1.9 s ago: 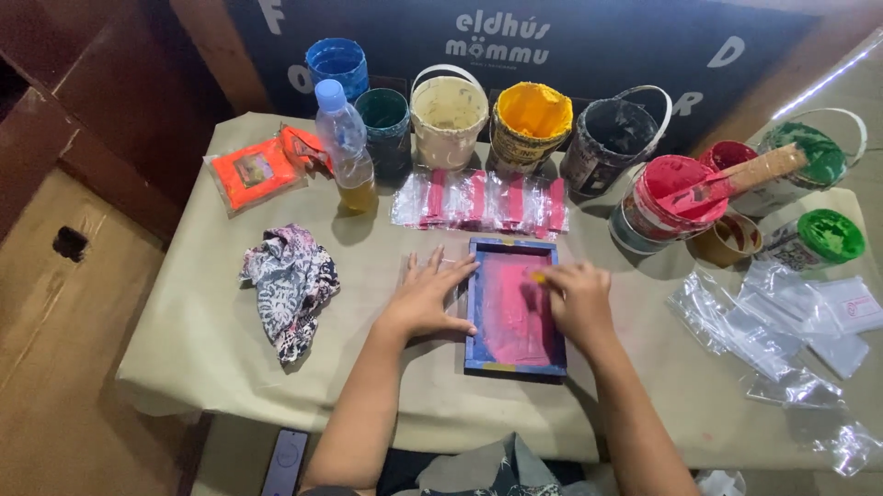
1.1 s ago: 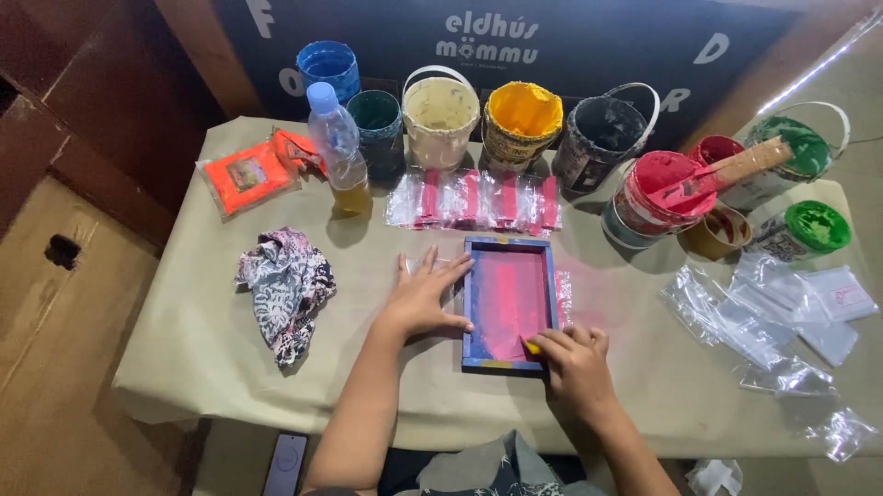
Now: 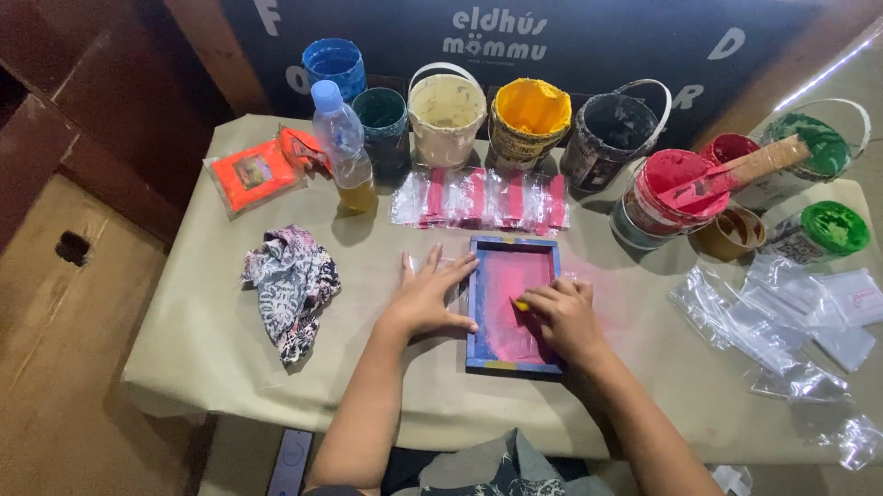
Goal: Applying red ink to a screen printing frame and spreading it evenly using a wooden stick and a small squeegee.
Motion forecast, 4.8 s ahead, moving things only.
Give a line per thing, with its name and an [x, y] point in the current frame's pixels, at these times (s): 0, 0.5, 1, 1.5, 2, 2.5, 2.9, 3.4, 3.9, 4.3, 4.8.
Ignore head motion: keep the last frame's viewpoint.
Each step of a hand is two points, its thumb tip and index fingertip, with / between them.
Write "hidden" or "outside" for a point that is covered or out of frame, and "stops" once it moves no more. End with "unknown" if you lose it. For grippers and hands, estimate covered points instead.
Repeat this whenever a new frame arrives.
small yellow squeegee: [521, 304] [540, 344] [496, 270] [515, 341] [539, 342] [499, 266] [520, 327] [543, 342] [568, 277] [535, 263] [516, 241]
left hand: [481, 334]/[477, 262] [482, 334]/[478, 262] [480, 336]/[481, 261] [481, 335]/[479, 262] [481, 336]/[478, 263] [481, 334]/[478, 261] [481, 335]/[480, 263] [480, 336]/[480, 263] [473, 327]/[472, 261] [456, 289]/[456, 258] [473, 289]/[455, 287]
right hand: [530, 313]/[520, 299] [551, 345]/[539, 340] [506, 277]/[500, 266] [528, 344]/[519, 335] [557, 346]/[540, 337] [511, 267]/[503, 263] [535, 331]/[526, 322] [557, 338]/[543, 331] [569, 274]/[560, 272] [532, 261]/[529, 251] [517, 245]/[511, 240]

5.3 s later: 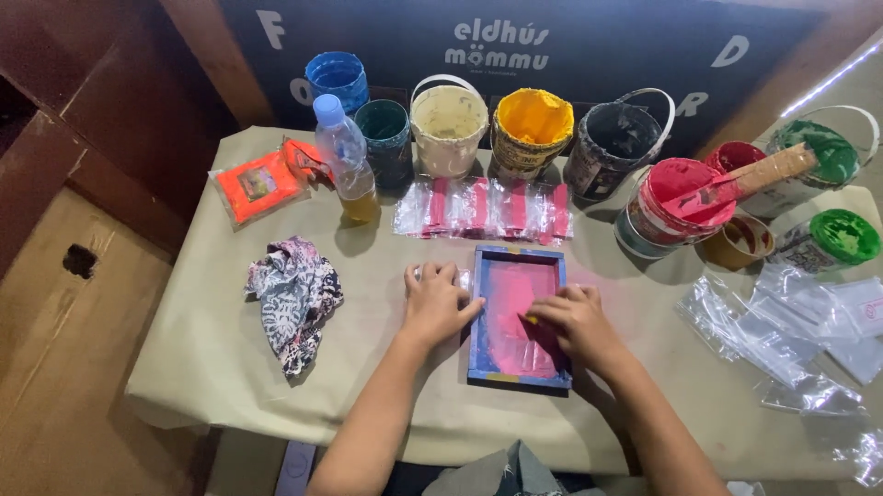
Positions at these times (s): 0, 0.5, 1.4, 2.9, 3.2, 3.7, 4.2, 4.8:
blue wooden screen printing frame: [520, 317] [520, 317] [514, 315] [505, 305] [485, 294] [438, 285] [460, 307] [468, 302]
small yellow squeegee: [531, 318] [553, 353] [504, 325] stops
left hand: [480, 301]/[463, 311] [480, 300]/[465, 314] [475, 303]/[458, 311] [463, 294]/[447, 309] [443, 284]/[428, 299] [397, 276]/[381, 290] [425, 293]/[407, 306] [436, 287]/[414, 305]
right hand: [540, 323]/[530, 315] [570, 355]/[549, 341] [579, 303]/[576, 300] [570, 313]/[561, 303] [585, 308]/[572, 296] [583, 302]/[577, 290] [571, 292]/[560, 281] [525, 247]/[513, 233]

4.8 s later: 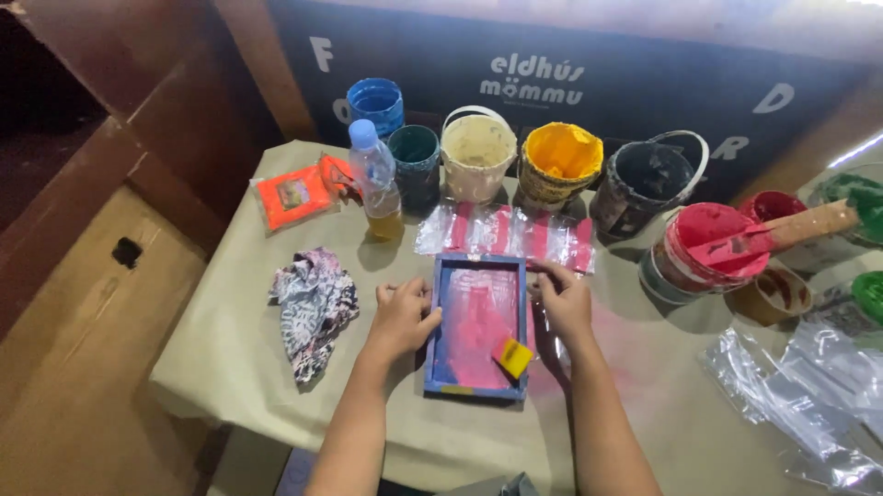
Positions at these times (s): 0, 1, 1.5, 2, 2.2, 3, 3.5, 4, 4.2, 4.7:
small yellow squeegee: [513, 357] [513, 357] [513, 357] [513, 357] [513, 357] [513, 357] [513, 357] [513, 357] [513, 357] [493, 357]
left hand: [447, 309]/[424, 324] [445, 309]/[425, 323] [445, 306]/[426, 321] [421, 299]/[417, 301] [416, 301]/[412, 292] [420, 305]/[418, 287] [417, 299]/[417, 283] [468, 287]/[470, 263] [469, 270]/[468, 254] [448, 325]/[450, 262]
right hand: [540, 278]/[530, 263] [546, 290]/[524, 272] [534, 289]/[520, 275] [538, 288]/[528, 274] [533, 292]/[527, 275] [529, 299]/[521, 278] [529, 298]/[521, 278] [532, 301]/[515, 288] [532, 312]/[512, 304] [526, 366]/[503, 355]

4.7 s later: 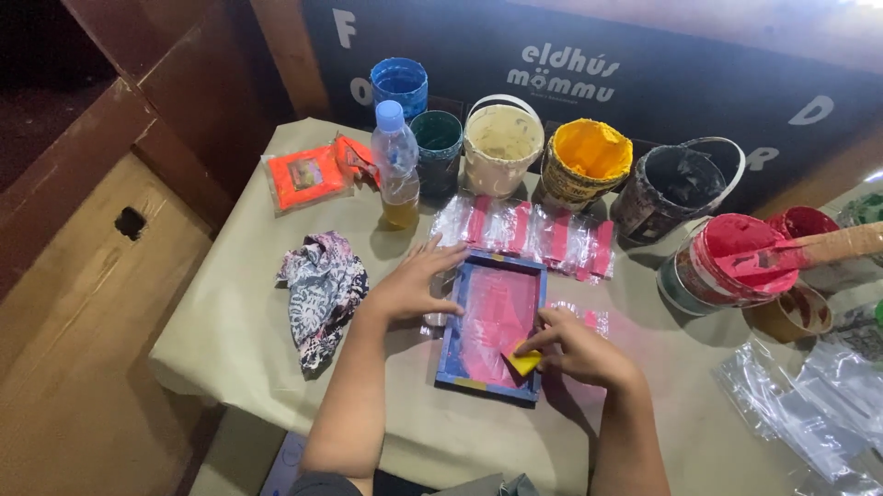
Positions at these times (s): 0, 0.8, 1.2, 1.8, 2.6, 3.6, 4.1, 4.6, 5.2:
small yellow squeegee: [523, 358] [506, 285] [499, 350] [517, 274] [494, 359] [521, 316] [500, 362] [508, 284] [495, 361]
right hand: [542, 365]/[519, 353] [517, 291]/[506, 283] [512, 364]/[499, 350] [528, 279]/[518, 274] [515, 372]/[494, 350] [526, 321]/[522, 310] [512, 383]/[500, 365] [515, 293]/[506, 284] [509, 370]/[495, 358]

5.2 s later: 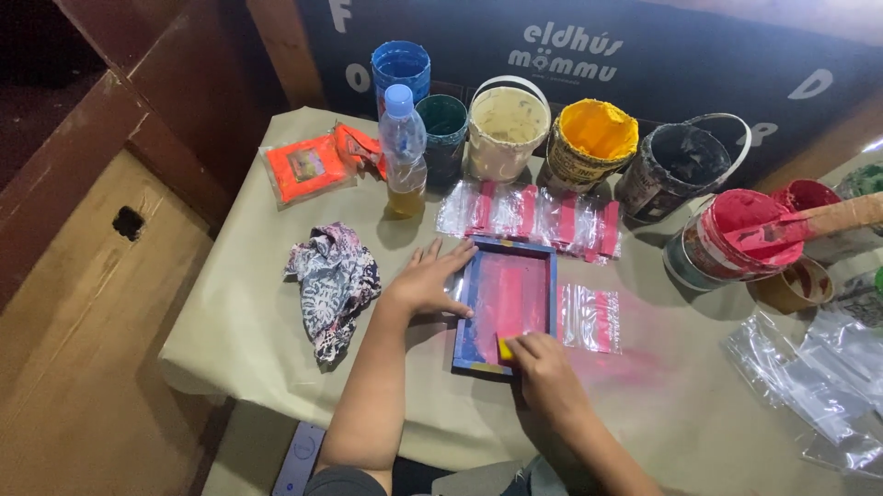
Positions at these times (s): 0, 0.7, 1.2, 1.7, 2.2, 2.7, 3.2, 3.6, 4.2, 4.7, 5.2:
small yellow squeegee: [505, 349] [512, 263] [497, 321] [516, 325] [517, 279] [510, 352] [536, 283] [530, 287] [518, 349] [516, 295] [504, 329]
right hand: [519, 356]/[505, 345] [522, 269]/[509, 261] [512, 331]/[494, 315] [529, 340]/[512, 326] [527, 280]/[513, 275] [515, 360]/[506, 342] [547, 296]/[527, 285] [539, 291]/[530, 284] [528, 365]/[517, 360] [520, 302]/[510, 300] [510, 340]/[504, 329]

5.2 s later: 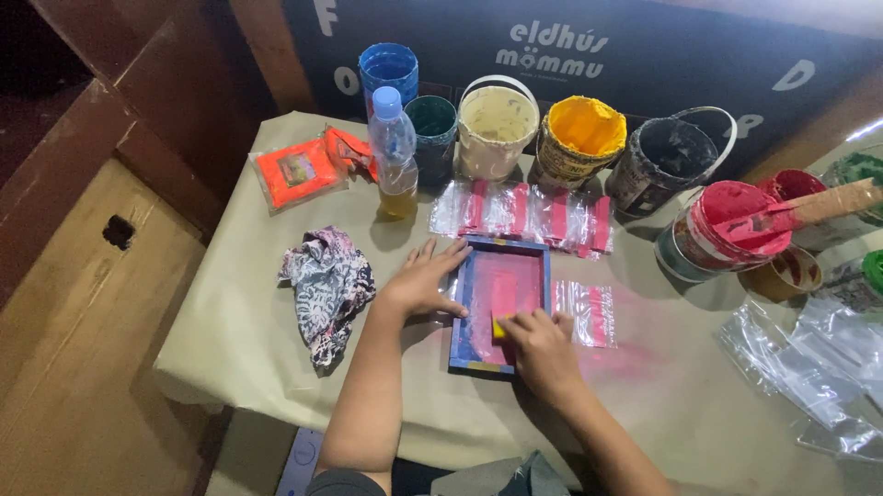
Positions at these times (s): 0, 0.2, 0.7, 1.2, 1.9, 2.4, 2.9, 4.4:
small yellow squeegee: [499, 328] [502, 354] [525, 268] [520, 342] [510, 271] [505, 338] [509, 292] [488, 285]
left hand: [471, 321]/[470, 248] [472, 320]/[471, 249] [471, 320]/[471, 248] [466, 318]/[471, 244] [471, 321]/[470, 248] [472, 313]/[470, 247] [474, 315]/[470, 246] [470, 257]/[474, 230]
right hand: [506, 338]/[499, 327] [515, 363]/[501, 355] [535, 270]/[524, 266] [528, 356]/[520, 333] [523, 276]/[512, 270] [521, 354]/[506, 335] [523, 300]/[511, 290] [497, 297]/[487, 284]

